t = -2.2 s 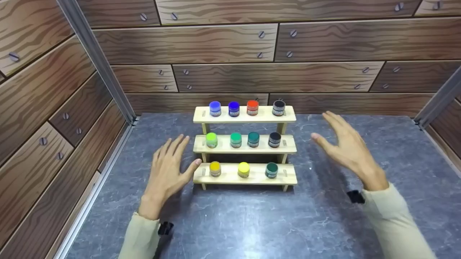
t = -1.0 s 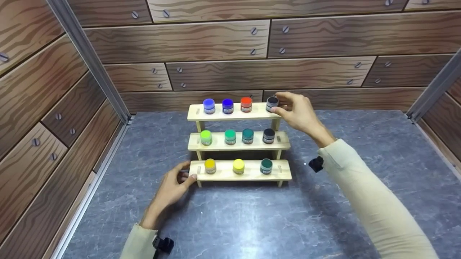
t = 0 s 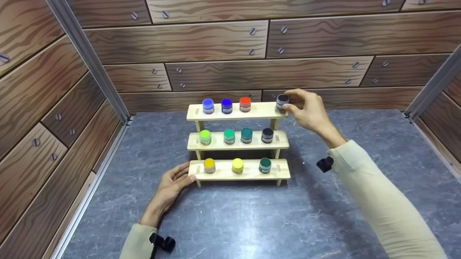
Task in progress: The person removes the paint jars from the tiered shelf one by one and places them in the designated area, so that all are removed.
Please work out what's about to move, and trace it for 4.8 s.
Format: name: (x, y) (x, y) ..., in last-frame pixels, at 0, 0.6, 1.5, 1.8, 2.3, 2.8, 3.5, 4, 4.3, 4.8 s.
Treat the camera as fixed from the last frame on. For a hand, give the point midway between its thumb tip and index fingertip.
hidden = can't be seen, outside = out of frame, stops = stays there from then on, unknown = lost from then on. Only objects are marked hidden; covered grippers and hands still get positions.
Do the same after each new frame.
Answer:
black paint jar: (282, 102) (302, 109) (301, 135) (300, 141) stops
red paint jar: (245, 104) (245, 104) (245, 104) (245, 104) (245, 104) (245, 104) (245, 104) (245, 104) (245, 104) (256, 103)
right hand: (289, 105) (307, 113) (308, 138) (305, 142) (306, 144) (304, 133) (278, 102) (252, 106) (250, 107) (262, 105)

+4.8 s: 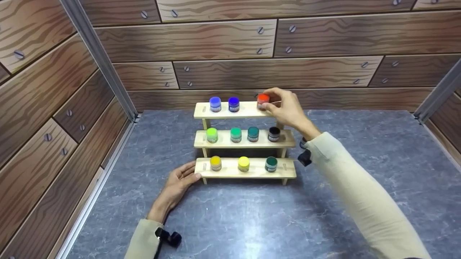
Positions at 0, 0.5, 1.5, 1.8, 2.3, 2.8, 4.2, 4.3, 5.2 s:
red paint jar: (263, 101) (291, 99) (320, 122) (322, 130) (319, 141) (319, 141) hidden hidden (319, 142)
right hand: (269, 104) (297, 103) (324, 126) (325, 133) (324, 142) (325, 142) (263, 99) (256, 99) (244, 105)

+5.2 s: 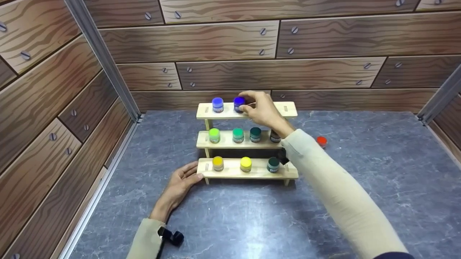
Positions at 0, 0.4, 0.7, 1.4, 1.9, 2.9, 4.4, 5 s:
dark blue paint jar: (239, 104) (256, 101) (270, 99) (299, 100) (320, 105) (335, 134) (334, 143) (334, 143)
right hand: (246, 106) (263, 103) (276, 102) (305, 103) (324, 109) (338, 137) (325, 118) (288, 102)

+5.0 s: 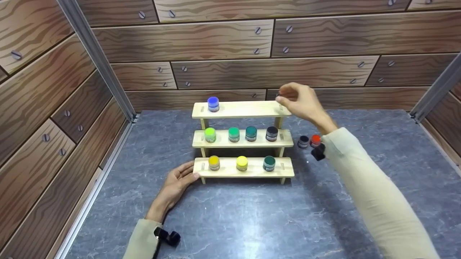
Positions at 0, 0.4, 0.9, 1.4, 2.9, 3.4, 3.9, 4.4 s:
light blue paint jar: (213, 104) (213, 104) (213, 104) (213, 104) (270, 96) (302, 96) (324, 96) (342, 107)
right hand: (284, 100) (261, 99) (228, 101) (219, 104) (273, 100) (304, 100) (327, 100) (344, 110)

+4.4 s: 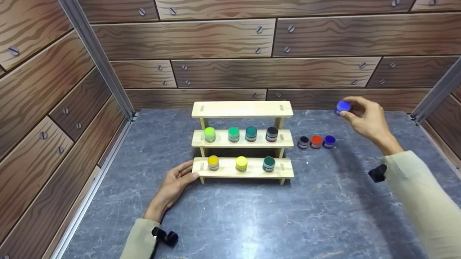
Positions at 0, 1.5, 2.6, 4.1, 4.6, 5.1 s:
light blue paint jar: (343, 108) (343, 142) stops
black paint jar: (272, 135) (272, 135) (272, 135) (284, 134) (301, 136) (306, 148)
right hand: (345, 111) (346, 138) (298, 132) (290, 137) (305, 140) (311, 150)

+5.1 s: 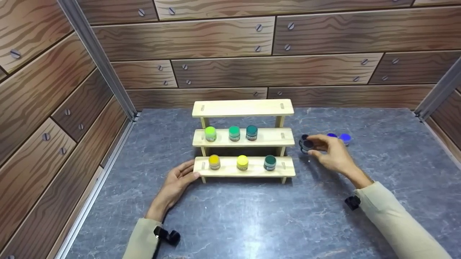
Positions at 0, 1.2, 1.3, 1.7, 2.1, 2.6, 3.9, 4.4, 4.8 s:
dark teal paint jar: (251, 132) (251, 132) (251, 132) (251, 132) (251, 132) (252, 133) (289, 130) (308, 134) (319, 140)
right hand: (313, 149) (313, 154) (313, 151) (301, 134) (274, 134) (257, 135) (292, 133) (312, 137) (322, 143)

